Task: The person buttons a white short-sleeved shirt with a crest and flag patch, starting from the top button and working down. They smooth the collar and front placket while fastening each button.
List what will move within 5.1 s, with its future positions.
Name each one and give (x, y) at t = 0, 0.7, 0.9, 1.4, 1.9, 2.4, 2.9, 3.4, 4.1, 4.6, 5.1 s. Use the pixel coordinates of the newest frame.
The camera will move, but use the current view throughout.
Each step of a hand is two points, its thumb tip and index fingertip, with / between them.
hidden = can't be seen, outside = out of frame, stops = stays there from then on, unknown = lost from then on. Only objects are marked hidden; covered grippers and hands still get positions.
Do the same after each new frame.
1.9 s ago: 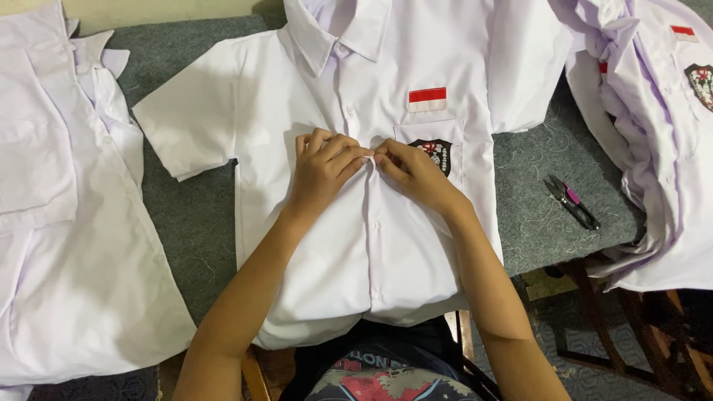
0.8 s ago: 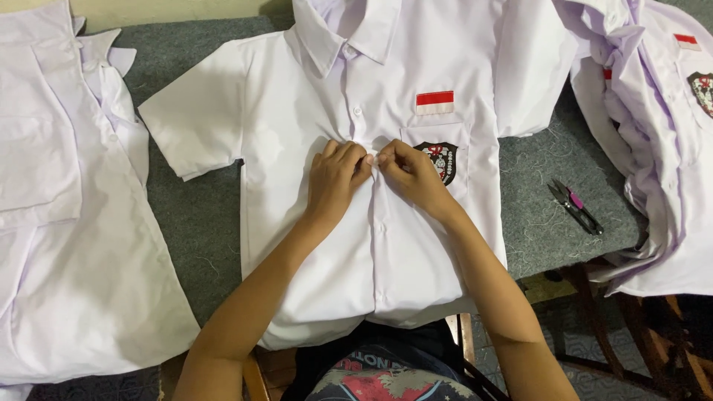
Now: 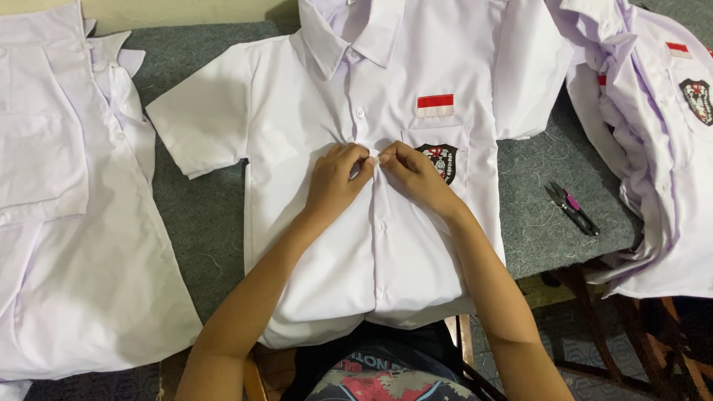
white short-sleeved shirt with crest and flag patch: (375, 165) (372, 170) (372, 172) (371, 144) (378, 145) (381, 152) (380, 146) stops
left hand: (372, 160)/(367, 164) (243, 146)/(230, 164) (254, 145)/(246, 182) (231, 107)/(187, 82) (248, 141)/(228, 143) (390, 120)/(362, 119) (385, 116)/(362, 116) (369, 194)/(375, 177) (380, 186)/(376, 177) stops
right hand: (383, 159)/(380, 166) (504, 130)/(506, 158) (506, 128)/(502, 156) (522, 77)/(561, 49) (516, 79)/(532, 91) (363, 211)/(391, 211) (404, 213)/(411, 211) (396, 196)/(403, 189) (384, 196)/(391, 195) (390, 182)/(394, 179) (384, 188)/(389, 185)

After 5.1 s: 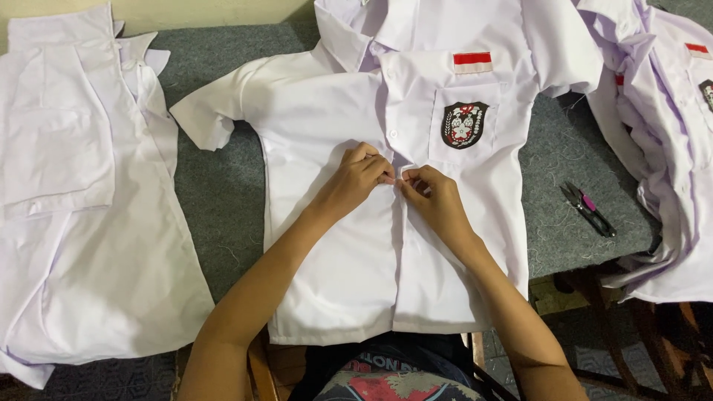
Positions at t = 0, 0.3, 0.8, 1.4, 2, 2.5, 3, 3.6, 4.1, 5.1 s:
left hand: (395, 180)/(387, 178) (394, 182)/(394, 168) (400, 181)/(400, 170) (397, 178)/(393, 178) (394, 173)/(394, 177) (395, 175)/(387, 184) (400, 174)/(396, 172) (395, 170)/(387, 176) (396, 168)/(397, 181) (395, 178)/(384, 191)
right hand: (398, 186)/(404, 183) (398, 190)/(407, 185) (401, 192)/(407, 184) (401, 190)/(408, 184) (399, 191)/(411, 195) (399, 188)/(411, 196) (398, 190)/(409, 198) (398, 182)/(410, 190) (407, 181)/(408, 182) (393, 197)/(409, 197)

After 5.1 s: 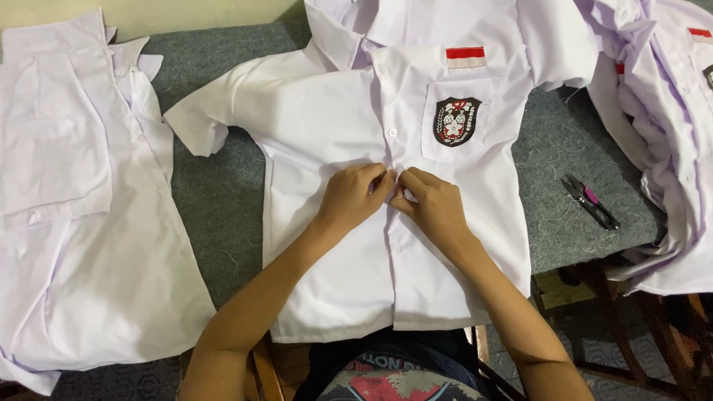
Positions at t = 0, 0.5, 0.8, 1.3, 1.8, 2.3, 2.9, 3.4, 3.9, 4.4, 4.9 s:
right hand: (390, 195)/(405, 195) (388, 192)/(402, 197) (395, 184)/(403, 195) (397, 195)/(404, 197) (397, 187)/(402, 192) (400, 173)/(402, 182) (401, 174)/(401, 185) (398, 175)/(398, 183) (396, 179)/(396, 185) stops

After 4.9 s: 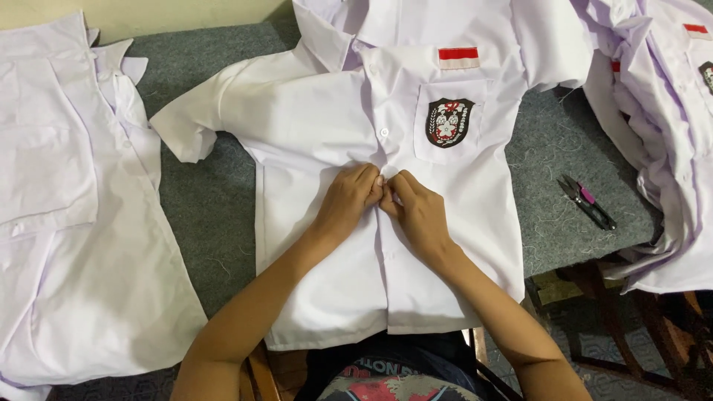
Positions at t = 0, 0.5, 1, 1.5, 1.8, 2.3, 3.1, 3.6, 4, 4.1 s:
left hand: (381, 177)/(372, 190) (380, 177)/(371, 189) (383, 174)/(374, 183) (382, 178)/(375, 188) (385, 182)/(378, 186) (382, 178)/(377, 186) (365, 122)/(358, 120) (382, 59)/(357, 82) (387, 62)/(359, 82) (380, 81)/(361, 91)
right hand: (385, 187)/(392, 197) (391, 182)/(389, 191) (392, 179)/(385, 189) (405, 169)/(395, 182) (393, 183)/(391, 186) (392, 185)/(386, 187) (387, 233)/(394, 229) (418, 245)/(404, 244) (388, 242)/(397, 242) (400, 238)/(408, 238)

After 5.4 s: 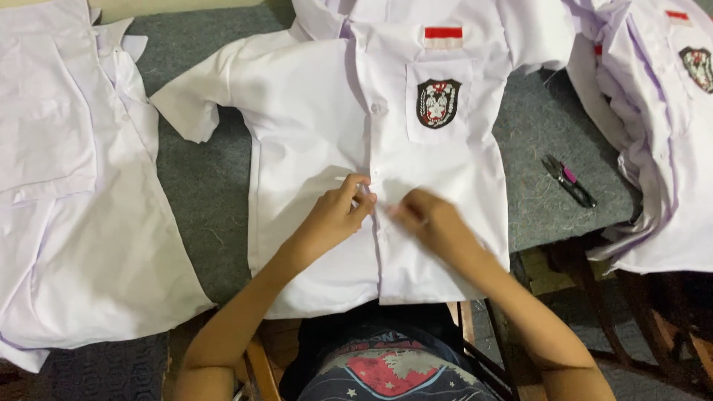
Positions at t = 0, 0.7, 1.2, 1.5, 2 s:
left hand: (371, 202)/(368, 186) (385, 240)/(378, 232) (400, 255)/(399, 241) (379, 243)/(384, 234) (387, 229)/(383, 226)
right hand: (389, 214)/(402, 208) (402, 232)/(397, 231) (396, 239)/(406, 232) (410, 238)/(413, 236) (412, 243)/(420, 239)

